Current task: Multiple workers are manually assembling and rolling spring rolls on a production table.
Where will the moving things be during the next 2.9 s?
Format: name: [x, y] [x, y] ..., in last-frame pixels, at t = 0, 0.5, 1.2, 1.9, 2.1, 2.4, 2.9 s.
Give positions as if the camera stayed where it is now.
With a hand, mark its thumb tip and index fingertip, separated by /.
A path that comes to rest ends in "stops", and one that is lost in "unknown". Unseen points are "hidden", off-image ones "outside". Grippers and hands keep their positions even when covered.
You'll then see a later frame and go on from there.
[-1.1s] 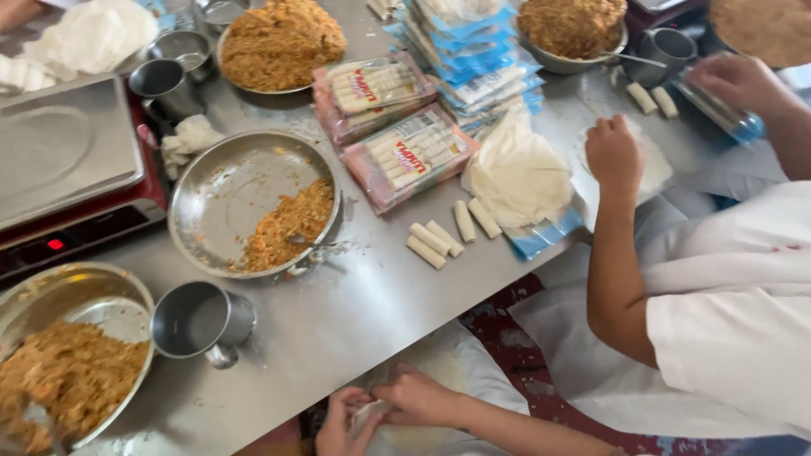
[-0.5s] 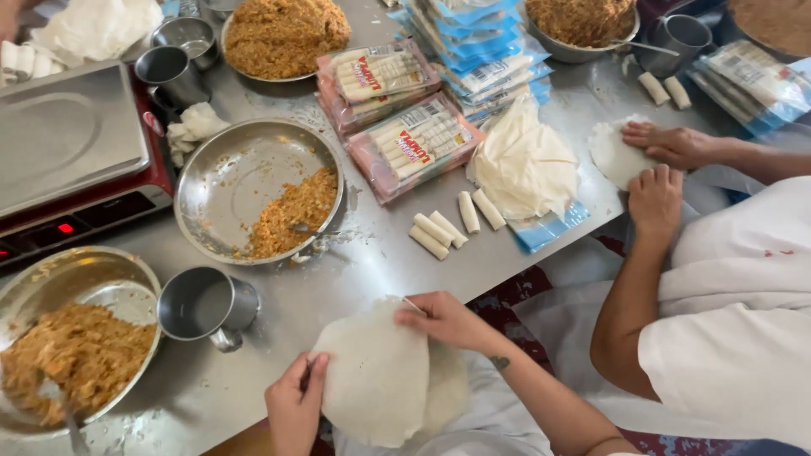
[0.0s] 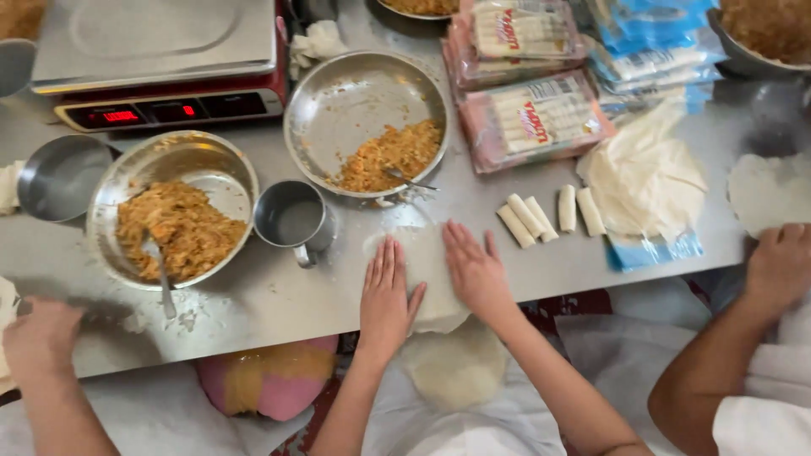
metal fork: [408, 180] [408, 180] [408, 180] [395, 147] [403, 171] [407, 175] [459, 282]
left hand: [426, 282]/[402, 244] [444, 304]/[411, 260] [433, 312]/[381, 263] [364, 209]/[377, 191] [363, 210]/[377, 190] [363, 210]/[376, 189] [408, 331]/[377, 276]
right hand: [445, 255]/[438, 229] [245, 251]/[284, 236] [391, 259]/[374, 236] [418, 145]/[391, 145] [428, 167]/[398, 167] [422, 175]/[398, 170] [485, 287]/[469, 282]

